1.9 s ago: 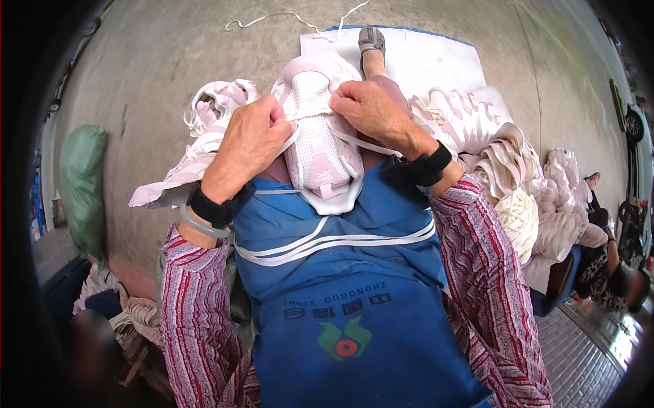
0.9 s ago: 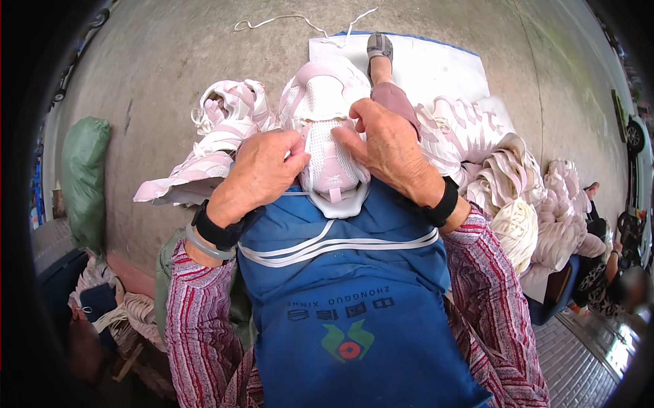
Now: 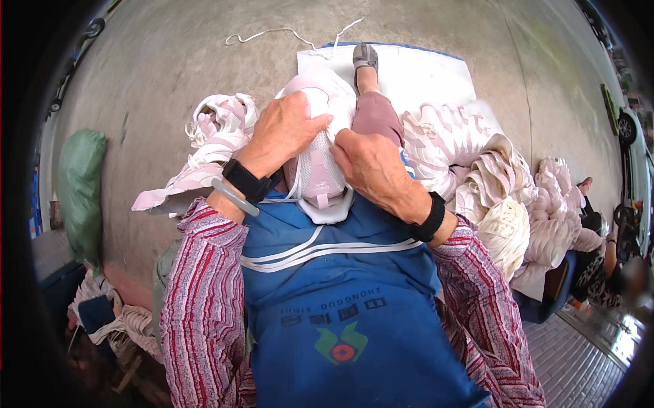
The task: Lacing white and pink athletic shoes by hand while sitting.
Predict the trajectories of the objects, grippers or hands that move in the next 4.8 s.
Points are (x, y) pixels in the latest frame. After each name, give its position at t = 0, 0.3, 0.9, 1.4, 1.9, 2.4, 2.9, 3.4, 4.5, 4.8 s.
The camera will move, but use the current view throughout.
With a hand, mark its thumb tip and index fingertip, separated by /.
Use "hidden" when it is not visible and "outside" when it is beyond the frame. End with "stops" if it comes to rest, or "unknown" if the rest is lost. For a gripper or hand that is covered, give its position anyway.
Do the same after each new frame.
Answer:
flat white shoelace: (327, 137) (324, 145) (297, 184) (318, 216) (318, 212) (325, 190) (321, 212) (352, 301) (299, 157) (309, 178)
left hand: (327, 117)/(298, 120) (310, 111)/(299, 114) (295, 142)/(318, 133) (312, 171)/(345, 140) (318, 168)/(344, 145) (316, 173)/(341, 167) (321, 212)/(330, 199) (303, 230)/(307, 213) (305, 168)/(316, 178) (311, 184)/(320, 203)
right hand: (331, 153)/(344, 152) (337, 172)/(345, 161) (358, 116)/(335, 102) (313, 162)/(290, 138) (327, 176)/(304, 136) (363, 194)/(357, 133) (332, 235)/(316, 212) outside/(500, 394) (522, 201)/(508, 178) (341, 186)/(333, 169)

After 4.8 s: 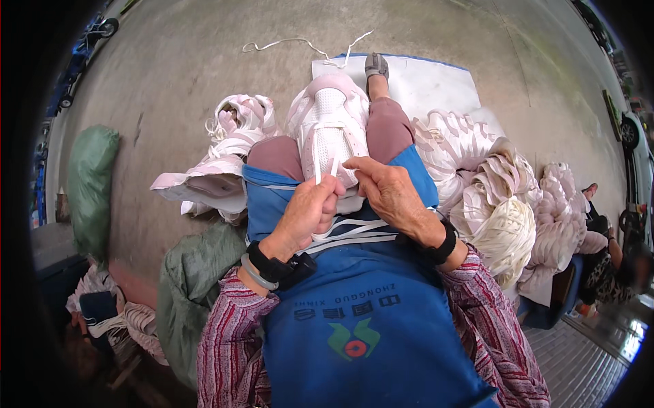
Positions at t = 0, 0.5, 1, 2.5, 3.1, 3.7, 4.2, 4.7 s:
flat white shoelace: (327, 168) (337, 171) (328, 190) (334, 174) (328, 136) (326, 132) (317, 134) (324, 133)
left hand: (329, 174)/(337, 192) (354, 186)/(356, 207) (334, 196)/(341, 222) (330, 154)/(330, 170) (224, 153)/(228, 184) (104, 267)/(99, 253) (296, 136)/(299, 134) (312, 137)/(305, 137)
right hand: (357, 176)/(350, 160) (358, 157)/(365, 153) (404, 170)/(389, 166) (342, 189)/(331, 185) (390, 169)/(375, 163) (432, 142)/(423, 143) (341, 131)/(339, 128) (340, 133)/(336, 125)

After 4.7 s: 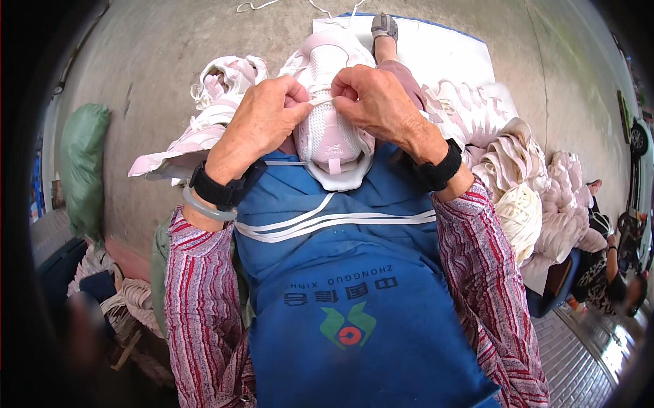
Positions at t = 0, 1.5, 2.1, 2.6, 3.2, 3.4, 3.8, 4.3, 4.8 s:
left hand: (307, 103)/(300, 103) (282, 122)/(298, 99) (301, 136)/(300, 128) (291, 135)/(287, 140) (292, 109)/(289, 114) (289, 105)/(286, 100) (288, 106)/(288, 104) (286, 111)/(282, 113) (297, 99)/(293, 101)
right hand: (342, 99)/(337, 89) (412, 84)/(402, 71) (372, 101)/(370, 101) (361, 98)/(365, 99) (368, 97)/(369, 95) (363, 102)/(370, 91) (353, 127)/(365, 100) (363, 117)/(368, 110) (368, 117)/(361, 98)

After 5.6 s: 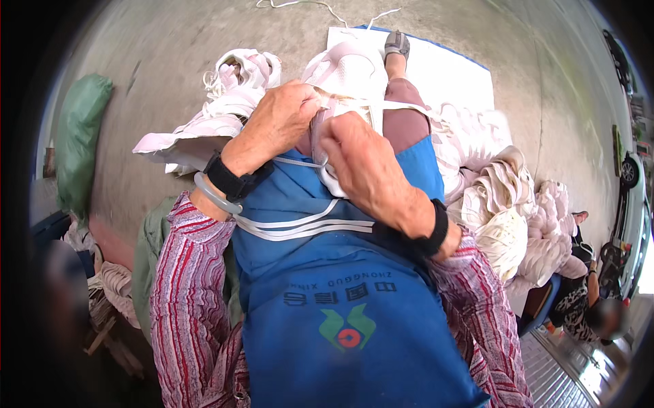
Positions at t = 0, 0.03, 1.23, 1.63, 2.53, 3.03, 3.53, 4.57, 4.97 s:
white and pink shoe upper: (345, 107) (346, 106) (343, 102) (343, 108) (361, 117) (361, 117) (361, 117) (351, 111) (352, 117)
flat white shoelace: (349, 103) (351, 102) (332, 100) (340, 96) (379, 170) (405, 171) (363, 175) (329, 143) (327, 138)
left hand: (323, 105)/(313, 105) (325, 107)/(314, 106) (323, 105)/(319, 100) (330, 155)/(326, 121) (416, 240)/(407, 235) (429, 296)/(426, 283) (352, 121)/(368, 139) (310, 164)/(317, 154) (306, 168)/(306, 176)
right hand: (333, 147)/(333, 134) (330, 145)/(332, 135) (338, 111)/(341, 110) (355, 129)/(358, 118) (463, 175)/(431, 200) (435, 205)/(419, 216) (345, 258)/(337, 261) (353, 144)/(349, 114) (381, 131)/(385, 118)

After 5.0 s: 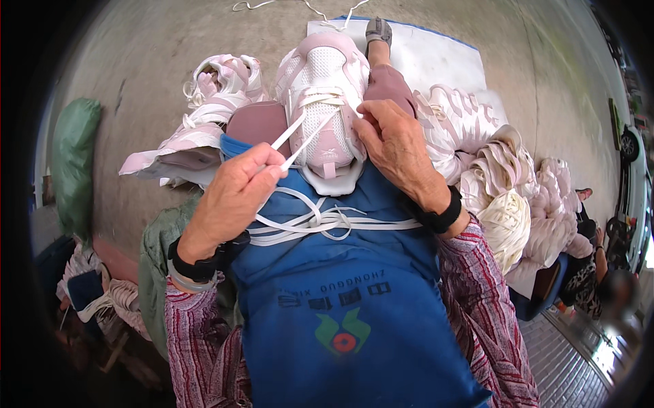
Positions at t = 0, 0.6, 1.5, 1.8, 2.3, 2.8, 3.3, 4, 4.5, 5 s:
flat white shoelace: (301, 138) (310, 151) (340, 182) (343, 136) (337, 120) (323, 140) (320, 178) (351, 158) (353, 147) (314, 145)
left hand: (283, 171)/(284, 179) (304, 194)/(287, 200) (376, 235)/(355, 238) (396, 224)/(378, 227) (307, 119)/(304, 103) (300, 113)/(297, 105) (329, 119)/(344, 131) (380, 202)/(379, 217) (386, 231)/(380, 240) (309, 138)/(308, 154)
right hand: (359, 122)/(362, 109) (359, 96)/(362, 102) (353, 130)/(360, 115) (352, 137)/(342, 151) (363, 127)/(358, 146) (318, 153)/(315, 170) (330, 243)/(328, 242) (360, 142)/(342, 140) (355, 128)/(333, 136) (308, 168)/(314, 165)

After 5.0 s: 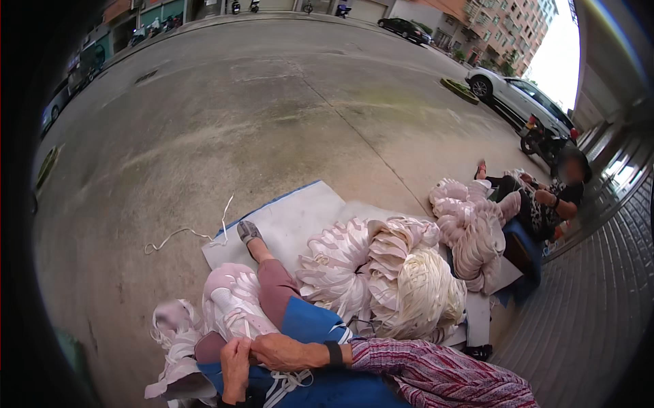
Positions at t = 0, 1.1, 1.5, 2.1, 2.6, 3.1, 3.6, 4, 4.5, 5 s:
white and pink shoe upper: (237, 304) (237, 304) (237, 304) (237, 304) (237, 304) (237, 304) (243, 319) stops
flat white shoelace: (250, 342) (240, 319) stops
right hand: (256, 356)/(260, 352) (304, 256)/(299, 259) (310, 259)/(309, 258) (301, 340)/(299, 336) (300, 331)/(297, 328) (275, 321)/(273, 319) (263, 307)/(265, 307) (259, 308)/(265, 306) (256, 310)/(261, 309) (263, 326)/(265, 315)

